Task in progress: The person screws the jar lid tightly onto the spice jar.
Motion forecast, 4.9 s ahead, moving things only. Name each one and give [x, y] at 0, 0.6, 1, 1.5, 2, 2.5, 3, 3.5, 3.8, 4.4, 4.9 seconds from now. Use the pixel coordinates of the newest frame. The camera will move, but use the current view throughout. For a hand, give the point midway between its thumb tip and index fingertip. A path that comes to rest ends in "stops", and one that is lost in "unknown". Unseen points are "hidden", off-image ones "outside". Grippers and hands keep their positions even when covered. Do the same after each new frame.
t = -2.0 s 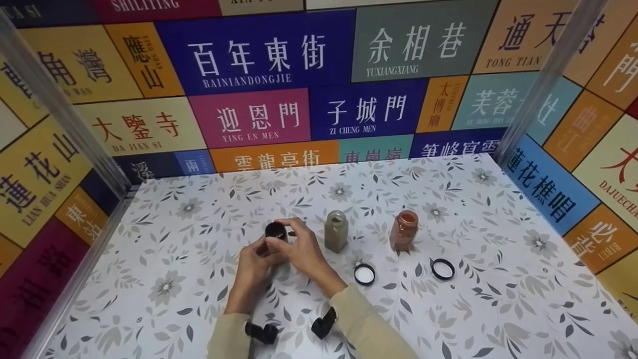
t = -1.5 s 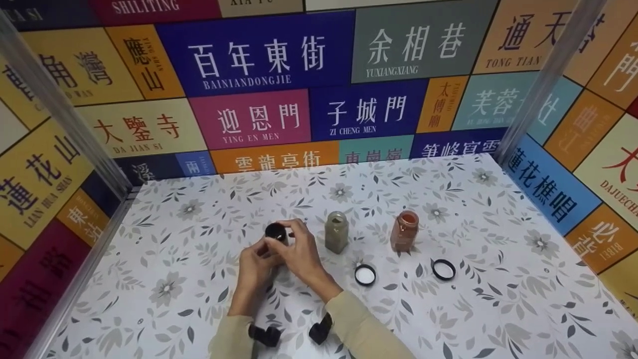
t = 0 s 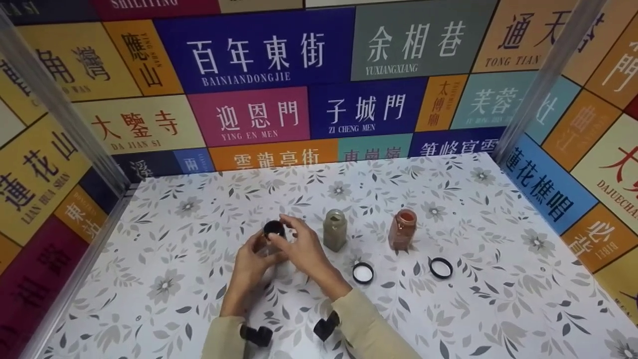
black jar lid: [363, 273] [363, 273] [363, 273] [363, 273] [363, 273] [363, 273] [363, 273] [364, 273] [363, 273] [361, 267] [356, 259]
left hand: [281, 235] [279, 223] [296, 218] [320, 221] [334, 229] [339, 234] stops
right hand: [282, 219] [303, 202] [330, 201] [354, 206] [367, 220] [366, 244] [366, 267] [364, 272] [364, 272] [360, 264] [356, 255]

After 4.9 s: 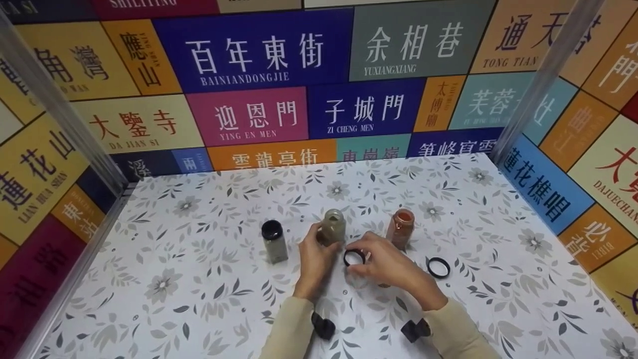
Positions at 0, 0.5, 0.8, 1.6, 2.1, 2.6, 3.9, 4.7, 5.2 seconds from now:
black jar lid: [354, 258] [350, 248] [343, 242] [334, 226] [332, 214] stops
right hand: [354, 255] [351, 246] [343, 238] [338, 223] [335, 209] [338, 207] [339, 212] stops

